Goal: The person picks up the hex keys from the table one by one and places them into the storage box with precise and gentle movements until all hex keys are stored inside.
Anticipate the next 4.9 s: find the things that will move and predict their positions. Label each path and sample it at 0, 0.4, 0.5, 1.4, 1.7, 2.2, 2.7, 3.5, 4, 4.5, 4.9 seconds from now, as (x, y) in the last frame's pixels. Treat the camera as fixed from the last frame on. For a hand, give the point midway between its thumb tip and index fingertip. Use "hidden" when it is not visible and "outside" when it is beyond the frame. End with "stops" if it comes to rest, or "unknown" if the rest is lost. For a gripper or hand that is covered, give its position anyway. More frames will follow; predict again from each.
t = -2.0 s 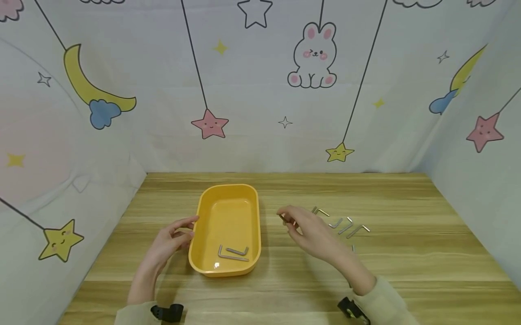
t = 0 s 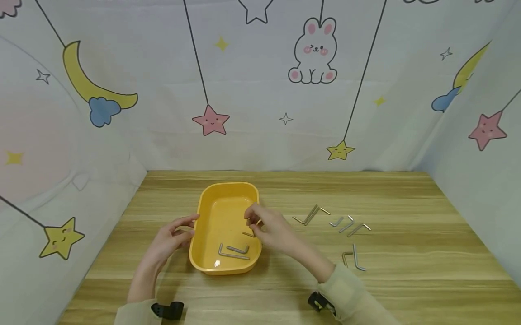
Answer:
dark bronze hex key: (252, 231) (246, 235) (246, 236) (243, 240) stops
right hand: (245, 221) (240, 229) (239, 230) (236, 226) (237, 225) (244, 223) (248, 226) (264, 236) (273, 240) (282, 246) (292, 249)

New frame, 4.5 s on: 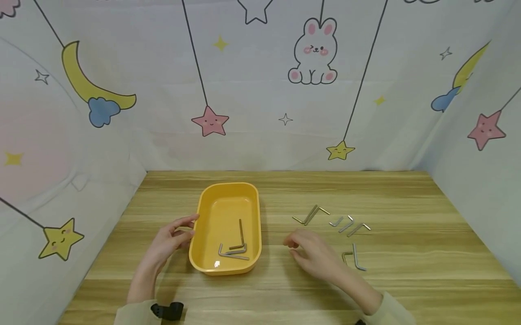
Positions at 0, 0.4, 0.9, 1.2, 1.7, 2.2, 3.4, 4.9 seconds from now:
right hand: (282, 246) (292, 249) (303, 254) (309, 256) (320, 257) (329, 256) (336, 259) (341, 260)

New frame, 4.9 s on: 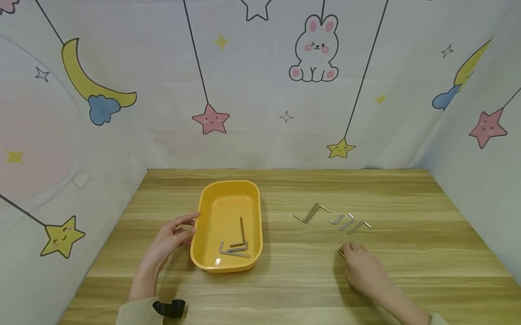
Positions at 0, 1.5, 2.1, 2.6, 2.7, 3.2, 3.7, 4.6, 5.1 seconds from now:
shiny gold hex key: (343, 256) (337, 250) (323, 244) (314, 236) (312, 235) (302, 232) (287, 227) (259, 228) (242, 233)
right hand: (341, 258) (335, 252) (320, 246) (311, 238) (309, 237) (298, 235) (284, 230) (256, 230) (241, 236)

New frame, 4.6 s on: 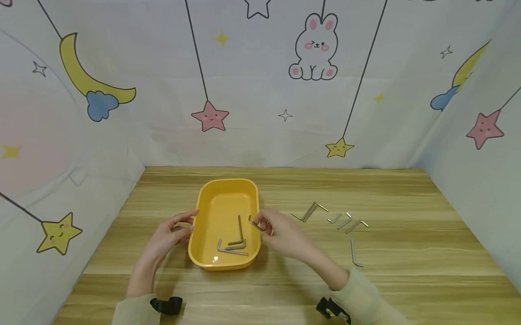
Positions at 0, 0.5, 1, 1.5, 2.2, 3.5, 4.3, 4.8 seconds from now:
shiny gold hex key: (257, 226) (240, 231) (226, 236) (219, 240) (216, 249) (219, 260) stops
right hand: (255, 228) (239, 234) (226, 238) (223, 242) (218, 249) (218, 245) (230, 241) (240, 241)

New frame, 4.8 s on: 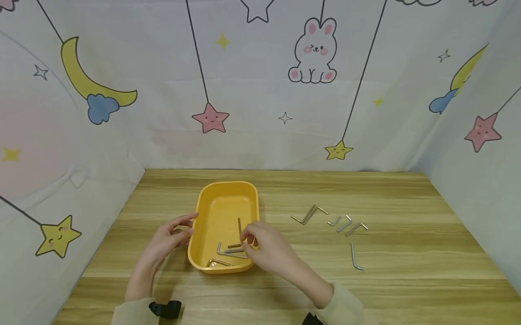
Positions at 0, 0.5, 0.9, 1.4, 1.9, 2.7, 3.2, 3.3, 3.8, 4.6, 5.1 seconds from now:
right hand: (239, 243) (253, 242) (264, 246) (275, 248) (289, 251) (313, 254) (324, 256) (327, 256) (341, 253) (347, 255) (349, 256)

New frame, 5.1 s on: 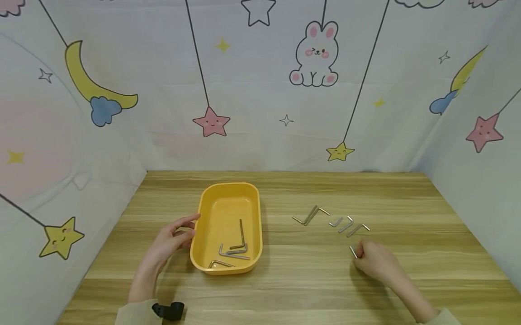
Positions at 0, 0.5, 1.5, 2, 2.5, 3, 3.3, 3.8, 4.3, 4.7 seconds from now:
silver hex key: (355, 254) (355, 255) (354, 252) (352, 250) (345, 247) (336, 242) (324, 237) (307, 232) (293, 228) (280, 226)
right hand: (351, 257) (350, 258) (348, 252) (343, 249) (337, 246) (329, 242) (319, 239) (301, 233) (289, 230) (276, 228)

